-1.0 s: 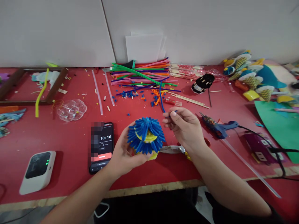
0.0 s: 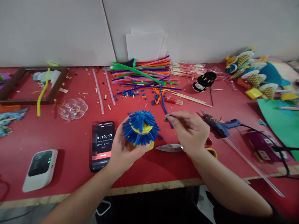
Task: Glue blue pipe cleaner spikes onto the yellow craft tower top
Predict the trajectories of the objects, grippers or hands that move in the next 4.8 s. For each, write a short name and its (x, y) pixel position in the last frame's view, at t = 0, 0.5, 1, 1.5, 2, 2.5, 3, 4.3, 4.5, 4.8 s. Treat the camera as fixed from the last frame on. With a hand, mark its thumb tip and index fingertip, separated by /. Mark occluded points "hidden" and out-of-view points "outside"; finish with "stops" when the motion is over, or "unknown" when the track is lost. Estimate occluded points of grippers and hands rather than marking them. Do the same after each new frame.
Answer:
blue and yellow craft tower: (141, 130) (144, 133) (147, 134) (147, 134) (146, 133) (146, 135) (148, 136) (163, 147) (162, 148) (159, 148)
short blue pipe cleaner piece: (167, 116) (169, 129) (163, 133) (162, 133) (160, 134) (160, 135) (160, 137) hidden hidden hidden
left hand: (150, 144)/(133, 121) (154, 145)/(138, 119) (155, 147)/(142, 120) (155, 147)/(141, 120) (152, 147)/(139, 120) (151, 148)/(139, 120) (151, 150)/(139, 120) (159, 165)/(153, 124) (156, 166)/(153, 123) (160, 166)/(154, 126)
right hand: (169, 118)/(167, 116) (170, 128)/(173, 128) (163, 134)/(166, 133) (164, 134)/(164, 133) (162, 135)/(163, 135) (163, 135)/(164, 135) (162, 136)/(164, 136) (176, 137)/(164, 124) (171, 138)/(160, 129) (165, 142)/(155, 136)

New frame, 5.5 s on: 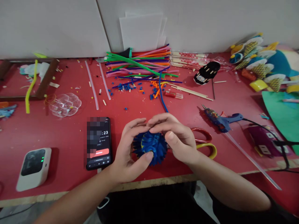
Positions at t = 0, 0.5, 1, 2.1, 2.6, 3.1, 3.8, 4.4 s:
blue and yellow craft tower: (150, 146) (148, 146) (148, 147) (150, 138) (137, 116) (135, 128) stops
left hand: (151, 153)/(151, 129) (145, 154)/(149, 127) (150, 155)/(149, 133) (132, 147)/(139, 130) (113, 131)/(119, 133) unknown
right hand: (165, 135)/(152, 136) (158, 146)/(149, 133) (152, 156)/(146, 144) (157, 130)/(151, 129) (139, 105)/(132, 106) (131, 117)/(125, 122) unknown

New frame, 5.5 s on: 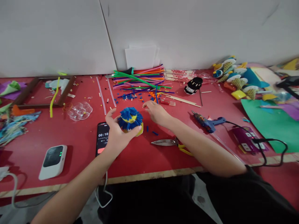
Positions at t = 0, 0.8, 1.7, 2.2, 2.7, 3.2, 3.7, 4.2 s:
blue and yellow craft tower: (131, 121) (119, 110) (141, 127) (138, 125) (142, 128) (144, 130) stops
short blue pipe cleaner piece: (147, 129) (147, 129) (164, 112) (162, 112) (163, 120) (155, 129) (150, 132) (152, 133)
left hand: (140, 128)/(117, 111) (109, 107)/(118, 104) (139, 130)/(134, 115) (144, 130)/(133, 116) (149, 134)/(138, 119) (151, 135)/(140, 120) stops
right hand: (147, 109)/(143, 110) (148, 125)/(144, 126) (160, 114)/(160, 114) (161, 113)/(162, 114) (163, 121)/(164, 120) (158, 128)/(153, 130) (154, 131)/(150, 132) (155, 131)/(153, 131)

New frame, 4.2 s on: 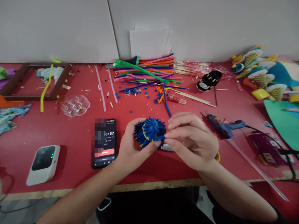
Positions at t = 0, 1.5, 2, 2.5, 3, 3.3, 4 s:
blue and yellow craft tower: (149, 133) (145, 129) (145, 130) (146, 131) (146, 131) (146, 131) (142, 128)
blue hot glue gun: (223, 127) hidden (190, 156) (190, 152) (192, 152) (195, 152) (203, 123)
left hand: (159, 142)/(145, 122) (151, 133)/(137, 120) (152, 136)/(140, 119) (153, 136)/(140, 120) (153, 137)/(141, 120) (154, 137)/(142, 121) (147, 130)/(138, 119)

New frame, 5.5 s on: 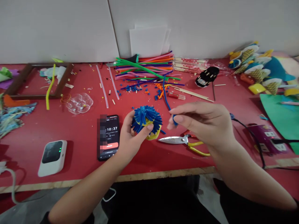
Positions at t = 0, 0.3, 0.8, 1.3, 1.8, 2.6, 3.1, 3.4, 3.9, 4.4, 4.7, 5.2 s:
blue and yellow craft tower: (147, 123) (147, 123) (148, 124) (148, 125) (149, 125) (150, 126) (148, 124) (136, 117) (143, 121) (147, 123) (150, 126) (151, 127)
short blue pipe cleaner piece: (174, 119) (171, 115) (156, 122) (155, 125) (153, 124) (154, 122) hidden hidden hidden hidden hidden hidden
short blue pipe cleaner piece: (163, 132) (163, 132) (163, 132) (163, 132) (163, 132) (163, 132) (163, 132) (163, 132) (165, 110) (166, 111) (162, 121) (157, 124)
left hand: (152, 124)/(140, 114) (153, 126)/(141, 114) (155, 128)/(143, 116) (155, 129)/(144, 117) (155, 130)/(145, 118) (158, 134)/(146, 118) (155, 131)/(144, 116) (139, 124)/(125, 113) (148, 126)/(136, 114) (154, 129)/(140, 116) (158, 131)/(145, 117) (158, 134)/(146, 120)
right hand: (170, 118)/(169, 114) (170, 113)/(175, 108) (164, 121)/(155, 125) (163, 122)/(156, 127) (161, 123)/(154, 128) (160, 121)/(157, 125) (169, 118)/(161, 118) (162, 130)/(163, 129) (169, 112)/(162, 108) (169, 114)/(170, 114) (166, 123)/(167, 121) (164, 125)/(160, 127)

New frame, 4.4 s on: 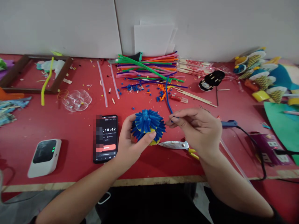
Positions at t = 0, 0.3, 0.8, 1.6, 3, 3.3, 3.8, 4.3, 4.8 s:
blue and yellow craft tower: (148, 126) (151, 129) (152, 130) (153, 131) (157, 132) (156, 134) (157, 136) (157, 136) (156, 132)
short blue pipe cleaner piece: (171, 116) (167, 128) (161, 131) (162, 132) hidden hidden hidden hidden hidden
left hand: (155, 133)/(141, 118) (159, 135)/(146, 120) (159, 138)/(147, 122) (162, 143)/(151, 123) (162, 146)/(157, 125) (164, 149)/(160, 127) (163, 151)/(161, 128) (163, 151)/(161, 128) (164, 145)/(155, 121)
right hand: (172, 119)/(173, 118) (169, 128)/(171, 127) (167, 130)/(163, 133) (164, 134)/(165, 125) (167, 139)/(169, 141) (167, 140)/(169, 138) (173, 139)/(163, 140) (171, 139)/(164, 140) (165, 147)/(166, 133)

